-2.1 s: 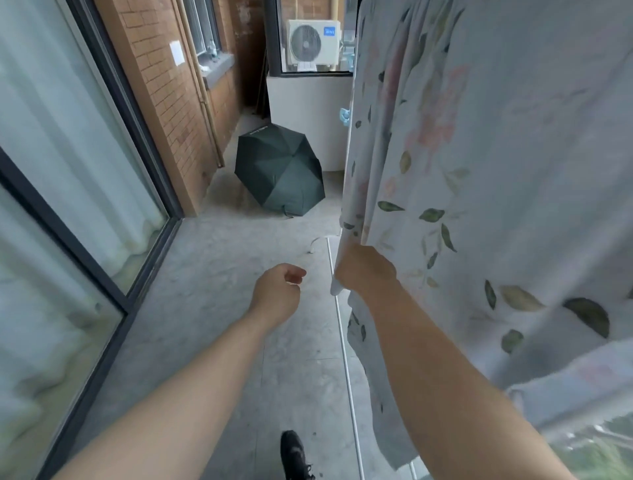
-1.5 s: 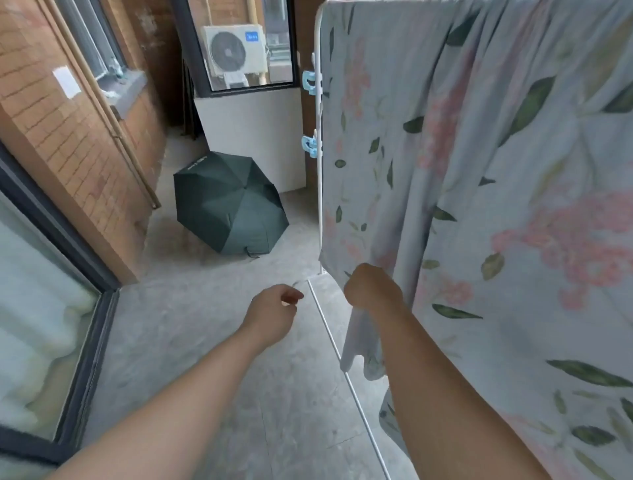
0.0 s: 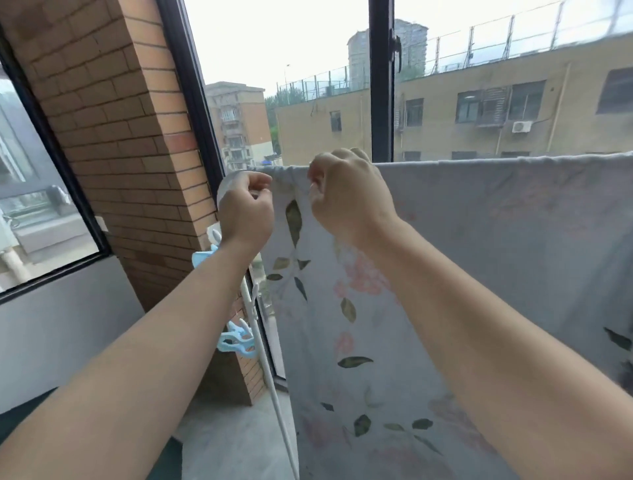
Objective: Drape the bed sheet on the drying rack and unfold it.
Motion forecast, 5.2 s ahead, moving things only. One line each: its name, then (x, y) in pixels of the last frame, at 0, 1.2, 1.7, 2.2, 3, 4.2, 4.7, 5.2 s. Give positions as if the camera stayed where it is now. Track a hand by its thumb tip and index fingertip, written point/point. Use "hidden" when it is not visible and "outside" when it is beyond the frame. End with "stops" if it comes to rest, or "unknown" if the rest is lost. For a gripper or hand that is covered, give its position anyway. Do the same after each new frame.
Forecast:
white floral bed sheet: (485, 307) (463, 286) (496, 295) (488, 290) (470, 264) (502, 328) (518, 345) (507, 354)
left hand: (263, 190)/(270, 183) (223, 154)/(238, 170) (225, 164)/(226, 179) (209, 181)/(217, 188) (199, 204)/(208, 194) (234, 227)/(230, 221) (240, 246)/(244, 253) unknown
right hand: (319, 183)/(314, 178) (229, 156)/(233, 164) (230, 154)/(242, 176) (221, 158)/(238, 174) (214, 168)/(232, 170) (218, 251)/(220, 256) (215, 249)/(217, 257) (226, 249)/(226, 259)

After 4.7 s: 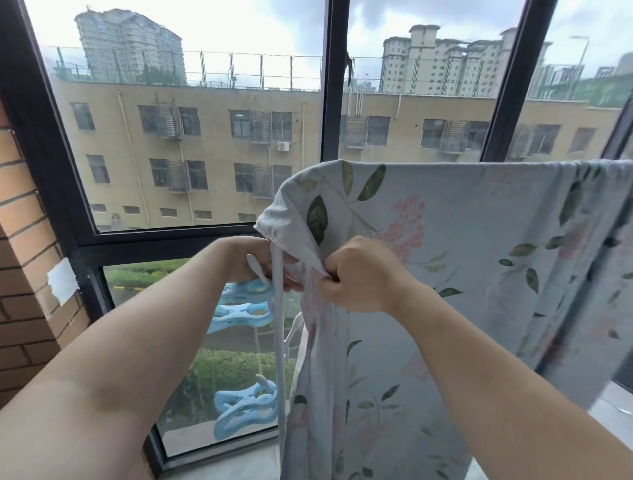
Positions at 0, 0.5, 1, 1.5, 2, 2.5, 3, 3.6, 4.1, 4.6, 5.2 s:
white floral bed sheet: (470, 287) (463, 284) (449, 294) (417, 306) (414, 312) (397, 335) (389, 329) (377, 335) (363, 339) (388, 333) (422, 311)
right hand: (320, 273)/(357, 278) (321, 271)/(350, 280) (305, 283)/(335, 291) (243, 274)/(276, 296) (254, 242)/(284, 271) (314, 139)/(322, 147) (304, 148)/(307, 161) (258, 154)/(270, 174) (238, 167)/(253, 185) (304, 148)/(309, 175) (558, 164)/(539, 181)

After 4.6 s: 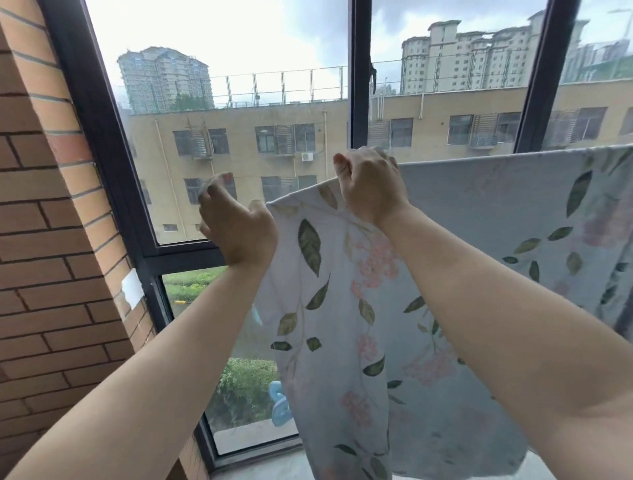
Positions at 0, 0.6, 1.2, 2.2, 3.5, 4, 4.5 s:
white floral bed sheet: (430, 317) (462, 312) (462, 312) outside outside outside outside
left hand: (249, 205)/(229, 178) (504, 193)/(521, 173) outside outside outside outside outside
right hand: (343, 155)/(348, 178) (592, 149)/(574, 167) outside outside outside outside outside

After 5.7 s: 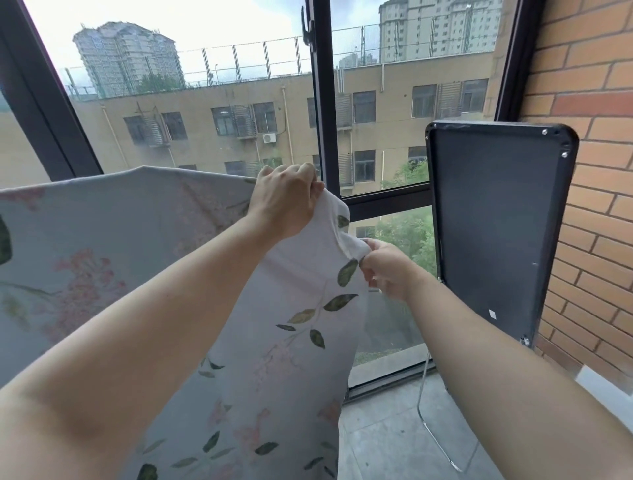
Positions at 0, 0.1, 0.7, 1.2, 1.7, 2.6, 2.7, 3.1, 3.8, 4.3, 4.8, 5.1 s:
white floral bed sheet: (228, 332) (221, 331) (206, 331) (81, 380) (81, 380) outside outside outside outside outside outside outside
left hand: (316, 179)/(306, 185) (313, 180)/(306, 187) (298, 183)/(296, 181) (26, 204)/(29, 200) outside outside outside outside outside outside outside outside
right hand: (370, 276)/(346, 256) (367, 254)/(349, 229) (355, 218)/(354, 205) (126, 175)/(124, 161) outside outside outside outside outside outside outside outside

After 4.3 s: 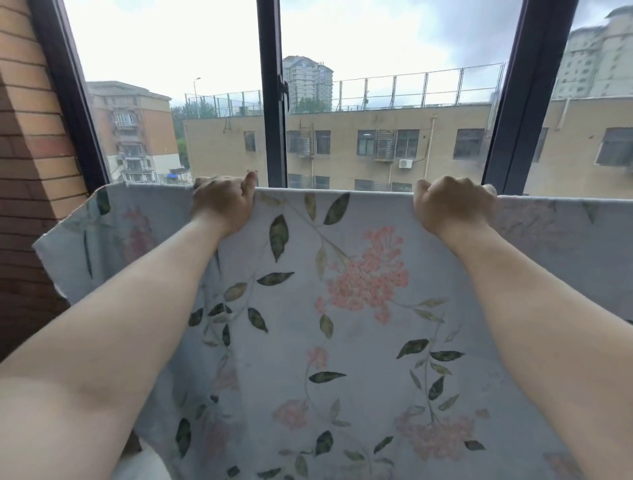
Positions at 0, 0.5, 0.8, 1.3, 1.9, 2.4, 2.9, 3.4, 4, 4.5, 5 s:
white floral bed sheet: (346, 332) (257, 318) (247, 323) (240, 318) (181, 314) (175, 312) (184, 320) (193, 317) (169, 312) (150, 313) (177, 314)
left hand: (250, 173)/(241, 195) (224, 176)/(218, 202) (166, 172)/(157, 202) (170, 172)/(179, 195) (121, 181)/(128, 190) (88, 214)/(92, 230) (68, 206)/(85, 247) (81, 264)/(82, 273) (81, 272)/(78, 279) (74, 273)/(79, 294) (60, 263)/(73, 261)
right hand: (429, 179)/(440, 205) (277, 178)/(291, 201) (281, 177)/(293, 203) (228, 170)/(239, 192) (194, 177)/(217, 192) (201, 177)/(221, 194) (205, 174)/(228, 189) (205, 173)/(228, 189) (111, 172)/(141, 191) (120, 173)/(143, 193) (123, 173)/(152, 191)

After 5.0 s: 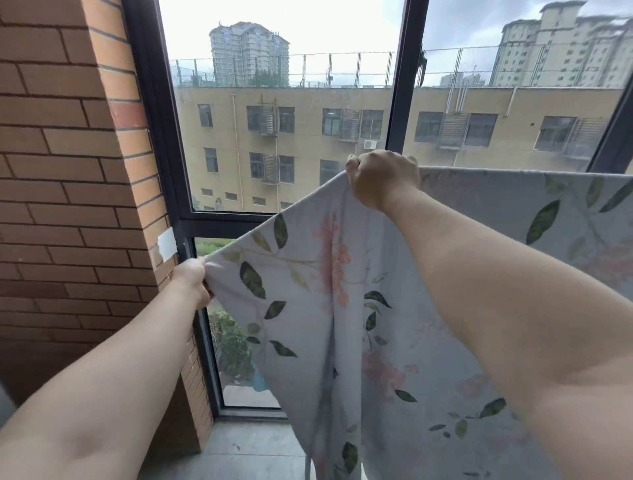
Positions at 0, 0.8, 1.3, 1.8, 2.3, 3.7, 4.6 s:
white floral bed sheet: (405, 312) (418, 330) (487, 296) (487, 296) (487, 296) outside outside
left hand: (205, 261)/(212, 257) (181, 234)/(175, 230) (462, 376)/(485, 366) outside outside outside outside
right hand: (356, 154)/(365, 175) (382, 178)/(397, 158) (612, 338)/(611, 323) outside outside outside outside

